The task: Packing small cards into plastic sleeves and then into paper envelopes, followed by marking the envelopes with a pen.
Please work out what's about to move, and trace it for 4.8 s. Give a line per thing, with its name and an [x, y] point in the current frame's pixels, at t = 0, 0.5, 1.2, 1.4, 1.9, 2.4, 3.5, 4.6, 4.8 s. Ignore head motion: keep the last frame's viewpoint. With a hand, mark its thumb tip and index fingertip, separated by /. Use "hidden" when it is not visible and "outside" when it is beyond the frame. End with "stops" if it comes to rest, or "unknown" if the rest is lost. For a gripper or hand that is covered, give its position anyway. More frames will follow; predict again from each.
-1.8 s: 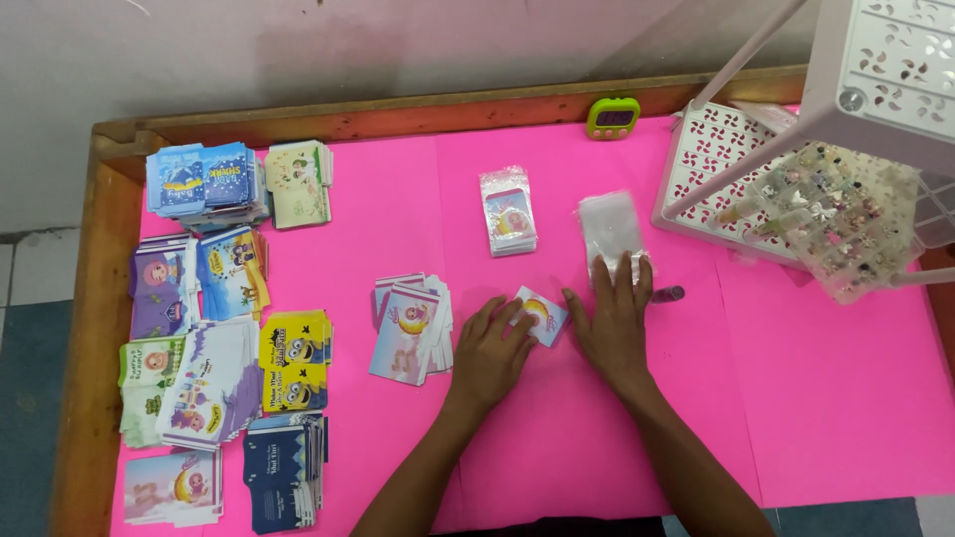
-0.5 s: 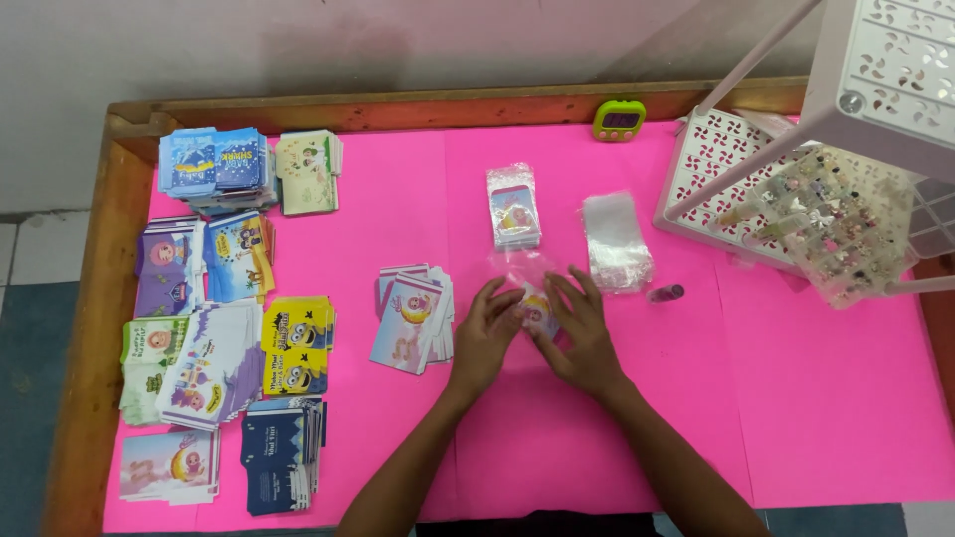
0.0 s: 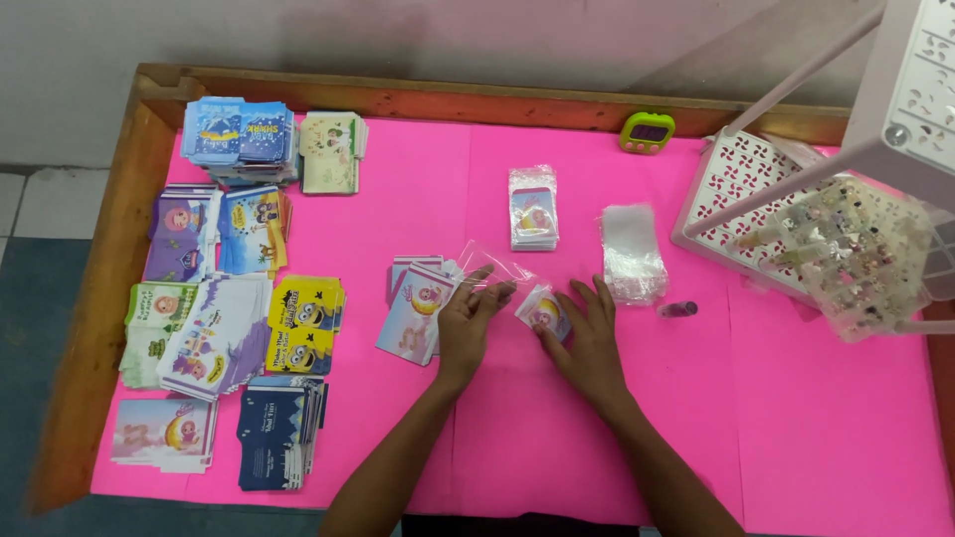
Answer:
clear plastic sleeve: [495, 272] [504, 275] [503, 278] [511, 284] [523, 293] [535, 295] [555, 301] [555, 308] [553, 312]
left hand: [493, 290]/[490, 268] [489, 289]/[489, 268] [521, 304]/[504, 279] [529, 308]/[516, 278] [528, 309]/[516, 280] [521, 302]/[517, 288] [533, 309]/[525, 300] [518, 302]/[515, 298] [520, 301]/[516, 295]
right hand: [536, 327]/[557, 295] [577, 303]/[586, 293] [560, 312]/[567, 300] [557, 314]/[568, 292] [557, 318]/[568, 293] [562, 315]/[576, 292] [564, 313]/[571, 312] [556, 315]/[565, 310] [553, 319]/[563, 312]

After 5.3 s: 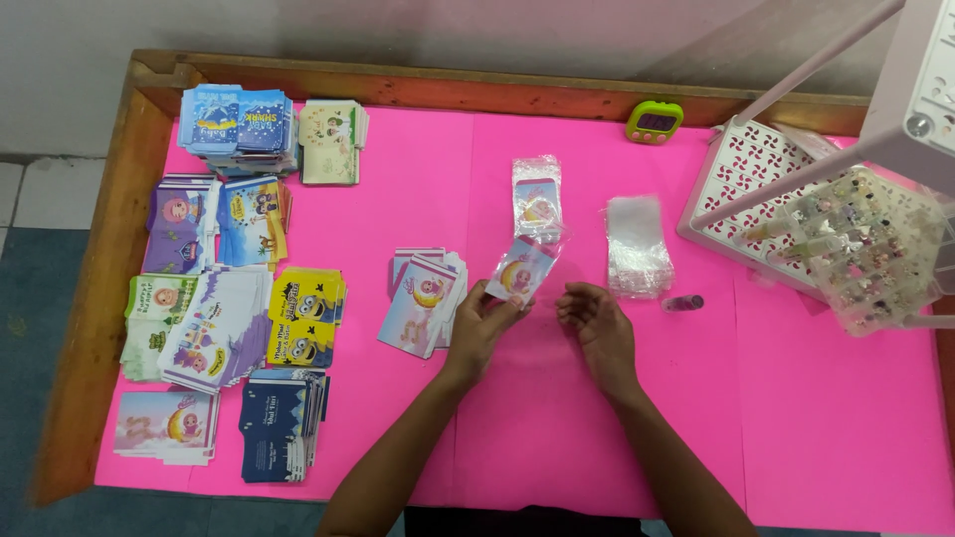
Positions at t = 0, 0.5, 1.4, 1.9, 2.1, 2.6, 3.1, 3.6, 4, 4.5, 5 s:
folded pastel moon envelope: [521, 273] [553, 297] [543, 288] [543, 282] [560, 254] [532, 213] [530, 210] [530, 210] [531, 212] [492, 210] [491, 208]
clear plastic sleeve: [525, 265] [556, 290] [542, 279] [543, 274] [560, 247] [532, 203] [530, 202] [530, 202] [530, 202] [492, 200] [491, 198]
left hand: [520, 298]/[513, 289] [535, 306]/[530, 296] [536, 306]/[528, 301] [534, 305]/[526, 304] [530, 303]/[521, 298] [539, 323]/[536, 323] [517, 296]/[513, 284] [541, 247]/[521, 203] [534, 247]/[521, 211] [491, 245]/[480, 206] [424, 309]/[387, 287]
right hand: [611, 293]/[572, 285] [555, 307]/[561, 314] [551, 314]/[554, 303] [558, 308]/[567, 296] [573, 287]/[585, 277] [552, 236]/[561, 225] [543, 247]/[562, 232] [553, 257]/[565, 215] [552, 252]/[568, 204] [514, 248]/[526, 206] [544, 309]/[548, 261]

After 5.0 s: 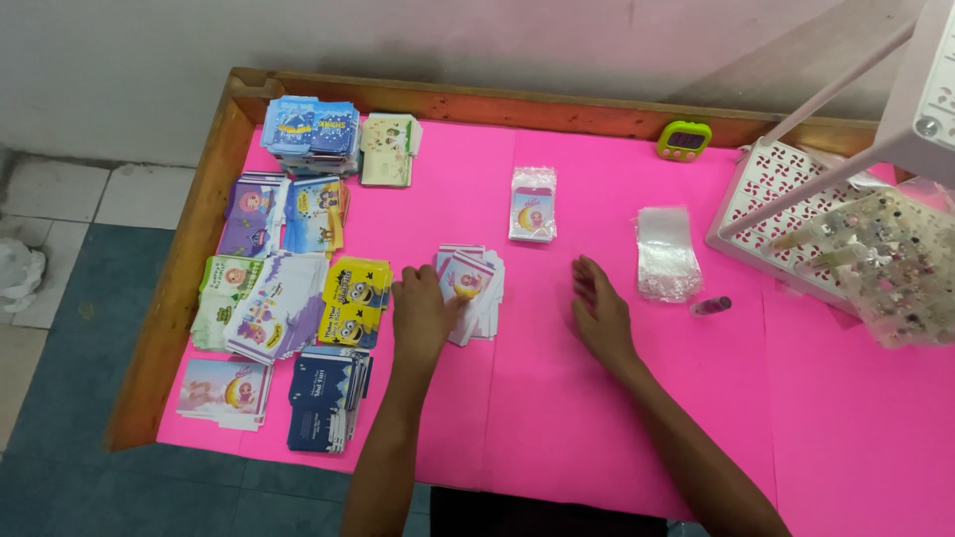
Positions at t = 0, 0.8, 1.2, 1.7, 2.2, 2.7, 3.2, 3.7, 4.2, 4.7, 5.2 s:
unfolded moon envelope with white back: [460, 291] [450, 287] [447, 293] [568, 309] [564, 307] stops
purple glue stick: [712, 306] [712, 306] [712, 306] [712, 306] [714, 308] [591, 368] [580, 371] [595, 319] [593, 314] [585, 369] [582, 372]
left hand: [466, 301]/[433, 279] [431, 287]/[430, 295] [428, 295]/[420, 294] [547, 311]/[552, 314] [560, 329]/[573, 314] [562, 329]/[570, 316] stops
right hand: [579, 307]/[584, 261] [587, 323]/[589, 278] [585, 323]/[589, 280] [675, 314]/[702, 305] [705, 309]/[727, 305] [579, 365]/[590, 356] [570, 368]/[580, 360] [584, 318]/[598, 309] [579, 314]/[593, 304] [574, 368]/[584, 361] [567, 371]/[579, 362]

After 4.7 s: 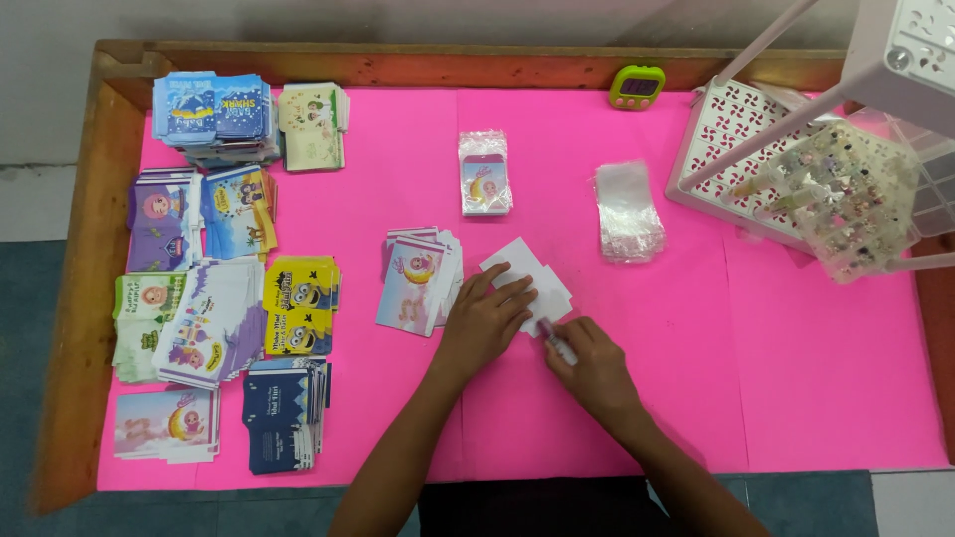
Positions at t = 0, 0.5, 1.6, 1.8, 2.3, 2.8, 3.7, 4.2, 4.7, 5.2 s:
purple glue stick: [558, 342] [556, 345] [570, 302] [566, 332] [564, 337] [567, 293] [578, 319] [581, 321] [573, 311] [564, 291]
right hand: [548, 345]/[556, 335] [541, 349]/[551, 337] [558, 309]/[567, 296] [558, 337]/[561, 326] [554, 341]/[559, 329] [555, 298]/[564, 285] [569, 324]/[575, 312] [571, 325]/[581, 316] [560, 315]/[572, 303] [550, 297]/[563, 286]

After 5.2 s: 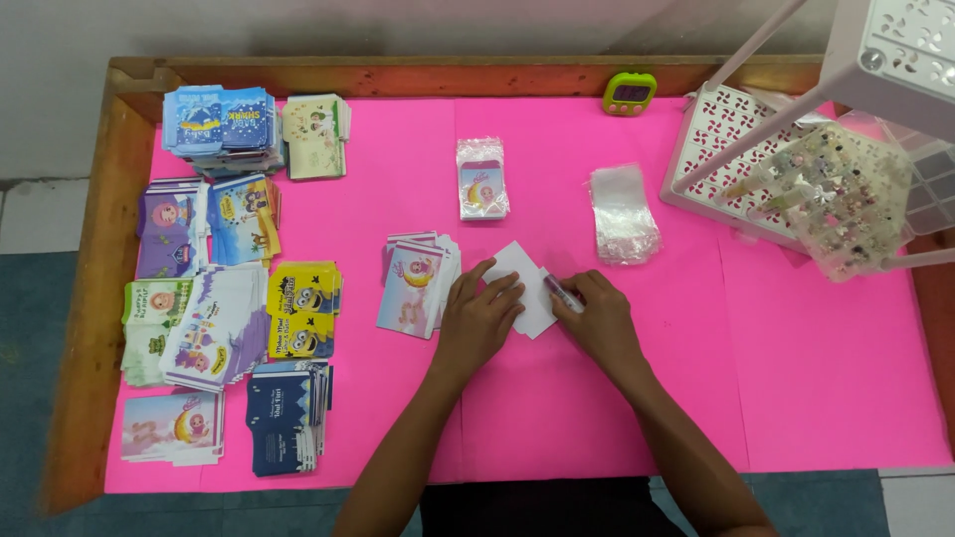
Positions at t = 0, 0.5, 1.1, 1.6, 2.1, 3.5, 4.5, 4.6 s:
purple glue stick: [563, 292] [570, 330] [555, 350] [558, 289] [557, 285] [562, 297] [556, 338] [551, 345]
right hand: [548, 298]/[562, 287] [564, 333]/[571, 322] [543, 354]/[551, 343] [547, 292]/[557, 283] [543, 289]/[555, 277] [550, 302]/[561, 291] [543, 343]/[552, 331] [540, 349]/[546, 337]

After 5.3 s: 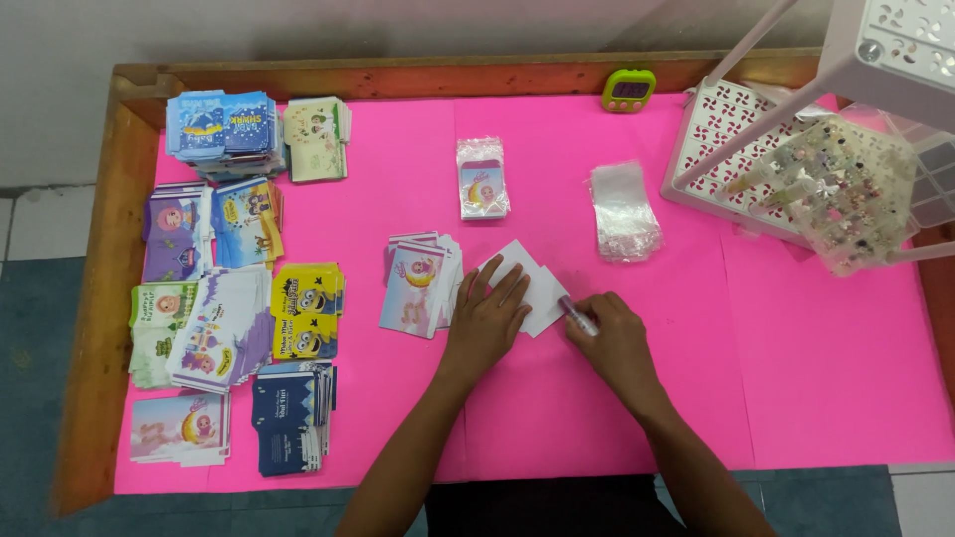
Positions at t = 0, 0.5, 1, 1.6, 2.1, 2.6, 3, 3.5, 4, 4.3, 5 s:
purple glue stick: [577, 315] [567, 298] [578, 311] [577, 324] [625, 290] [686, 263] stops
left hand: [528, 304]/[527, 279] [530, 307]/[527, 280] [530, 307]/[527, 279] [530, 307]/[529, 280] [525, 304]/[529, 290] [545, 339]/[544, 300] [537, 322]/[543, 300] [536, 318]/[543, 300] [536, 322]/[542, 305] [535, 326]/[543, 321] [536, 326]/[544, 322]
right hand: [563, 322]/[577, 311] [551, 305]/[566, 293] [567, 315]/[578, 305] [571, 328]/[579, 319] [620, 296]/[628, 268] [667, 263]/[697, 261] [683, 278]/[743, 277] [560, 306]/[564, 297] [559, 307]/[567, 304] stops

